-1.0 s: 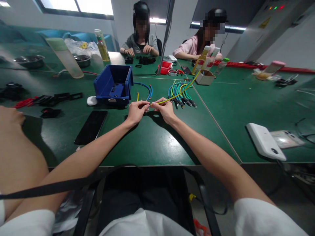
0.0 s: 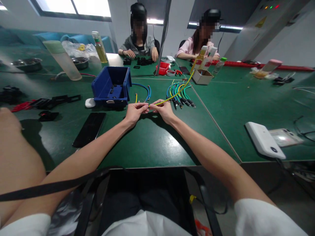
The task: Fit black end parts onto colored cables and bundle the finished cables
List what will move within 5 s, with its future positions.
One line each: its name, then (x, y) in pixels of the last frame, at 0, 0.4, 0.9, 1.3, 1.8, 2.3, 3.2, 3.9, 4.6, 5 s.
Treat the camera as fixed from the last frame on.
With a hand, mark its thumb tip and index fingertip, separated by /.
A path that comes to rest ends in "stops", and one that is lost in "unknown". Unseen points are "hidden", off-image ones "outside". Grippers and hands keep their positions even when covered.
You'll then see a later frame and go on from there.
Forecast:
yellow-green cable: (180, 92) (179, 91) (178, 89) (179, 91) (177, 89) (176, 90) (175, 91) (180, 92) (170, 81) (177, 86)

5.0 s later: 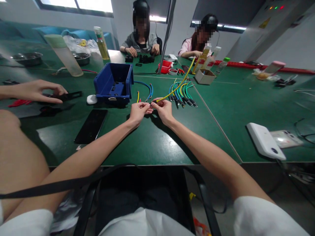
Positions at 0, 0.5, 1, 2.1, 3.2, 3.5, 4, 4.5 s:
yellow-green cable: (180, 85) (175, 77) (174, 71) (177, 68) (181, 67) (184, 65) (186, 76) (182, 87)
small black end part: (152, 104) (154, 103) (156, 101) (163, 96) hidden hidden hidden hidden
left hand: (151, 105)/(150, 106) (152, 106)/(151, 107) (153, 105)/(153, 107) (141, 106)/(143, 102) (141, 106)/(143, 102) (141, 105)/(142, 103) (141, 107)/(140, 105) (143, 107)/(143, 107)
right hand: (151, 103)/(153, 101) (153, 102)/(154, 97) (154, 99)/(155, 93) (158, 98)/(159, 91) (175, 95)/(176, 89) (180, 93)/(181, 89) (180, 98)/(182, 97) (179, 98)/(181, 98)

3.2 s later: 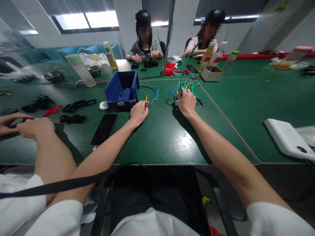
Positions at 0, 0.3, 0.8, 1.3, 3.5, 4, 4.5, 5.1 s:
yellow-green cable: (183, 68) (186, 65) (190, 75) (186, 86) (195, 91) stops
long black cord: (71, 184) (71, 184) (71, 184) (71, 184) hidden (146, 211) outside outside
right hand: (179, 95)/(181, 89) (184, 93)/(185, 89) (186, 98)/(187, 97) (184, 98)/(187, 98) (258, 182)/(244, 171) (164, 208)/(164, 196) unknown

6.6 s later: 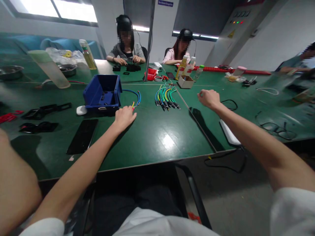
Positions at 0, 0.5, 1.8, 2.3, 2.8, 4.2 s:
blue cable: (140, 98) (140, 98) (146, 99) (144, 104) (151, 101) (157, 101)
left hand: (135, 113)/(131, 111) (128, 113)/(128, 112) (120, 101)/(119, 102) (111, 102)/(113, 101) (113, 100)/(112, 101) unknown
right hand: (199, 95)/(202, 95) (142, 100)/(145, 103) (147, 109)/(147, 110) (143, 114)/(146, 113) (147, 106)/(151, 112) (149, 105)/(149, 110)

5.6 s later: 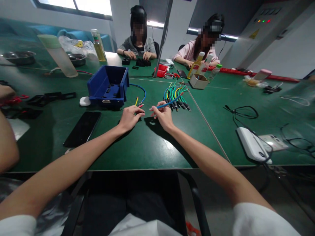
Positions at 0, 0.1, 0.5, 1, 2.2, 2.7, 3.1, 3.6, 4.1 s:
blue cable: (168, 104) (169, 104) (167, 113) (166, 112) (164, 110) (164, 111) (162, 109) stops
right hand: (153, 106)/(158, 107) (151, 108)/(158, 108) (149, 112)/(153, 112) (146, 115)/(149, 115) (146, 116)/(152, 115) (148, 114)/(153, 115) (149, 114)/(150, 114) (148, 112)/(153, 114) (147, 113)/(153, 114)

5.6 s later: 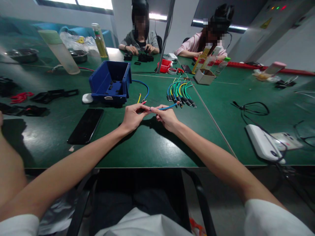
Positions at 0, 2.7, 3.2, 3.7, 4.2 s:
blue cable: (165, 108) (156, 113) (156, 113) (155, 109) (154, 109)
left hand: (153, 111)/(151, 111) (150, 112)/(148, 111) (150, 112)/(147, 110) (148, 109)/(145, 108) (148, 107)/(145, 105)

